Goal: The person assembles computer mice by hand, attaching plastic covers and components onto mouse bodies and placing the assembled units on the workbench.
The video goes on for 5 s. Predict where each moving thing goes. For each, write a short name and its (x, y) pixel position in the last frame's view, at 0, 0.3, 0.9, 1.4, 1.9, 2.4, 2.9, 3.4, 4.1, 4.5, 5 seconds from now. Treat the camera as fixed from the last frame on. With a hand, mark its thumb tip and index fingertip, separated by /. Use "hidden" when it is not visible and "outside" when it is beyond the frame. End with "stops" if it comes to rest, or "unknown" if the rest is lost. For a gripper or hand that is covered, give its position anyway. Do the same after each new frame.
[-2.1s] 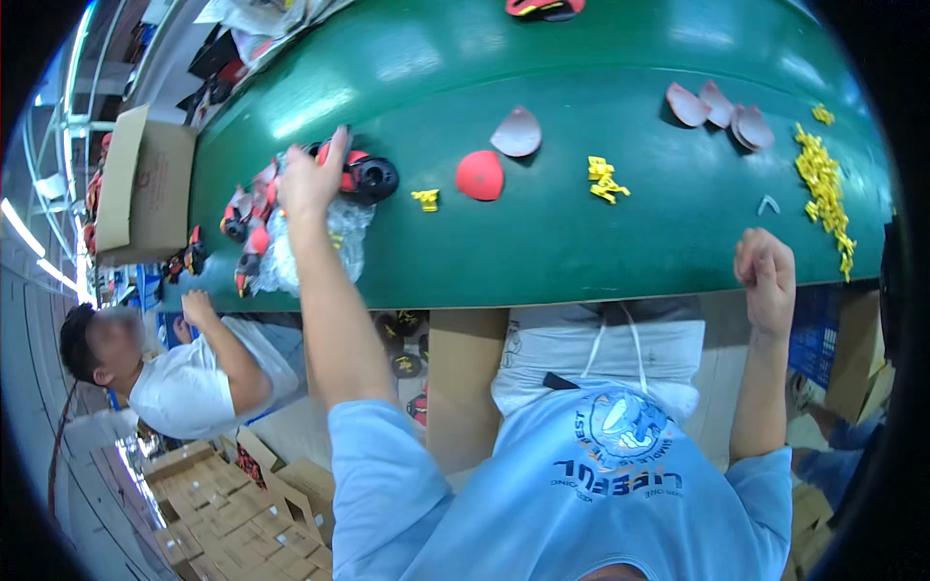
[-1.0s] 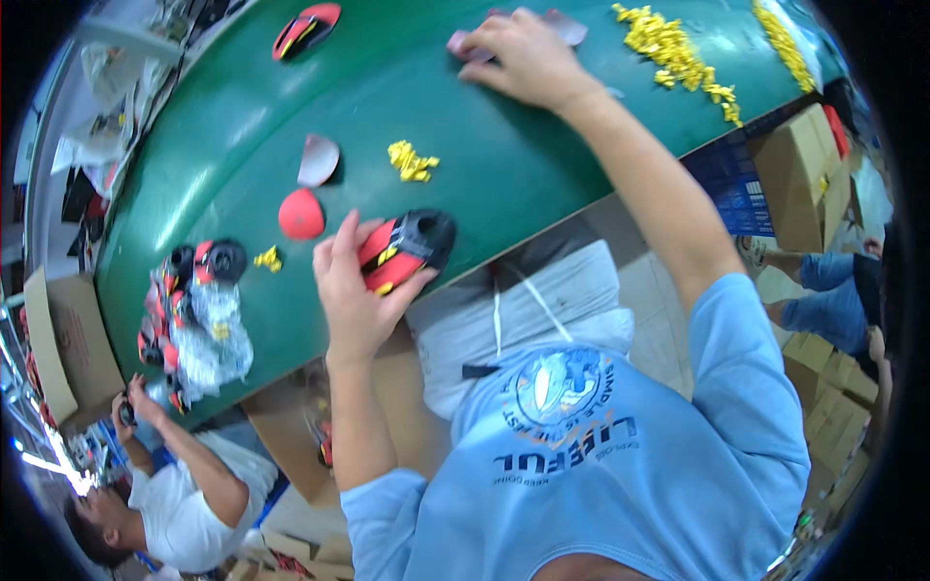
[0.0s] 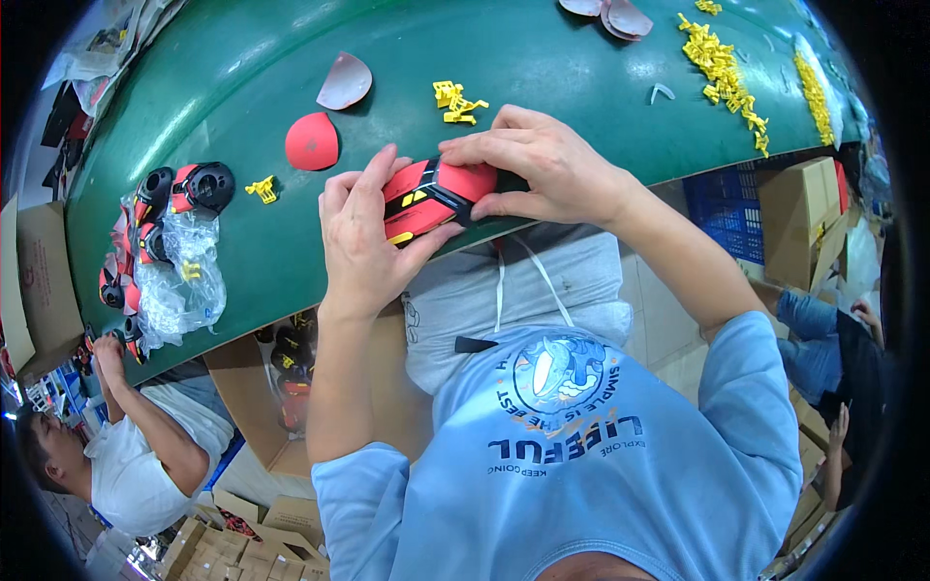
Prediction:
red and black mouse body: (433, 199) (433, 197) (446, 187) (451, 191) outside stops
red curved mouse cover: (466, 180) (465, 175) (469, 176) (471, 179) outside stops
red and black mouse body: (202, 187) (202, 187) (202, 187) (202, 187) (202, 187) (171, 196) (464, 185) (463, 180) (468, 182) (471, 183) (463, 186)
small gray V-shaped trim piece: (661, 92) (661, 92) (661, 92) (661, 92) (661, 92) (663, 102) (473, 177) (472, 173) (474, 177) (473, 173) (465, 175)
red curved mouse cover: (344, 83) (344, 83) (344, 83) (344, 83) (344, 83) (344, 83) (344, 83) (344, 83) (344, 83) (344, 83) (471, 88)
left hand: (446, 227)/(393, 145) (445, 229)/(395, 148) (473, 211)/(441, 150) (476, 217)/(441, 153) (186, 205)/(164, 147) (193, 222)/(169, 179) (450, 219)/(461, 157) (439, 216)/(473, 178) (450, 219)/(477, 179) (457, 217)/(479, 177) (456, 215)/(436, 141)
right hand: (479, 211)/(452, 158) (478, 215)/(446, 155) (489, 201)/(460, 156) (616, 85)/(592, 153) (619, 125)/(609, 144) (661, 101)/(666, 93) (493, 176)/(488, 165) (493, 210)/(485, 164) (502, 215)/(490, 170) (457, 114)/(449, 87) (469, 94)/(437, 50)

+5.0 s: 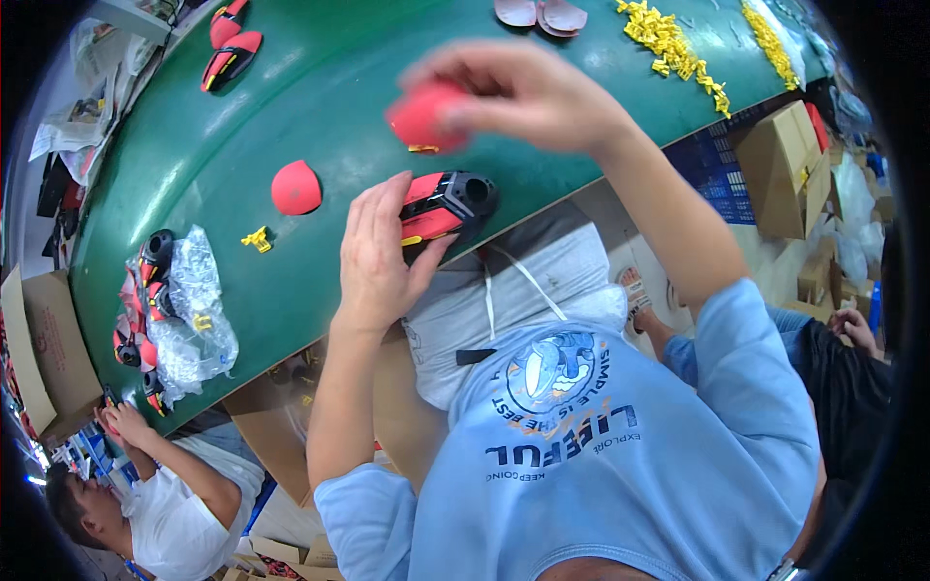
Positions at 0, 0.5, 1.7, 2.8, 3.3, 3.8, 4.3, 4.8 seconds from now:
red and black mouse body: (440, 206) (449, 204) (453, 202) (365, 255) (422, 203) (412, 139) (427, 159) (432, 173)
red curved mouse cover: (430, 116) (473, 194) (471, 191) (384, 224) (431, 177) (391, 84) (404, 103) (414, 115)
small yellow plastic part: (257, 240) (257, 240) (257, 240) (271, 236) (494, 199) (465, 252) (535, 189) (502, 215)
left hand: (442, 234)/(410, 169) (441, 232)/(414, 172) (471, 217)/(452, 160) (394, 261)/(324, 229) (427, 231)/(374, 186) (353, 172)/(405, 117) (366, 194)/(407, 127) (377, 215)/(408, 143)
right hand: (429, 123)/(395, 87) (478, 221)/(461, 172) (488, 207)/(467, 170) (268, 235)/(260, 220) (487, 186)/(470, 175) (470, 250)/(464, 230) (521, 210)/(501, 168) (519, 197)/(484, 189)

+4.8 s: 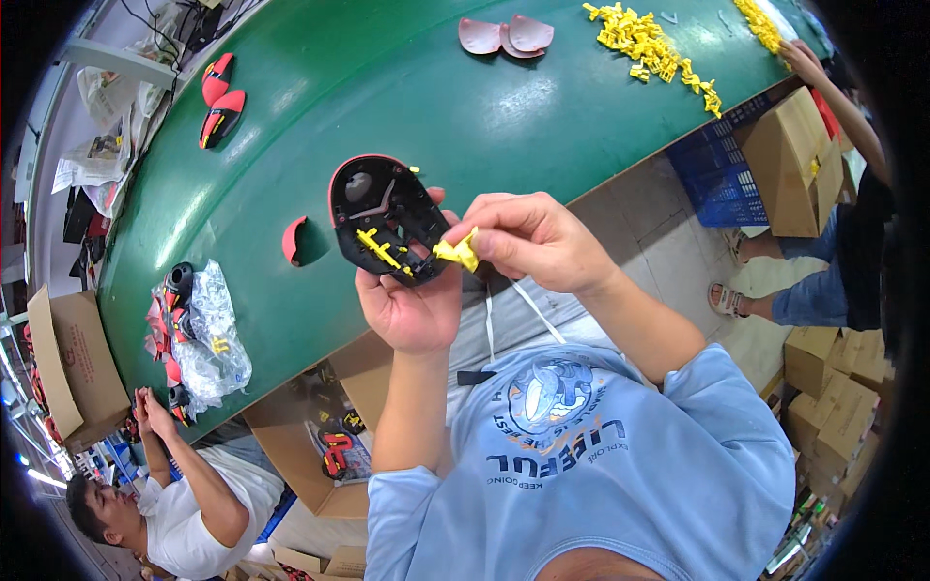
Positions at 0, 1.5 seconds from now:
red and black mouse body: (387, 219) (349, 262)
red curved mouse cover: (369, 166) (358, 236)
small yellow plastic part: (458, 251) (379, 252)
left hand: (356, 254)/(377, 187) (463, 387)/(456, 380)
right hand: (476, 231)/(445, 226) (665, 331)/(647, 303)

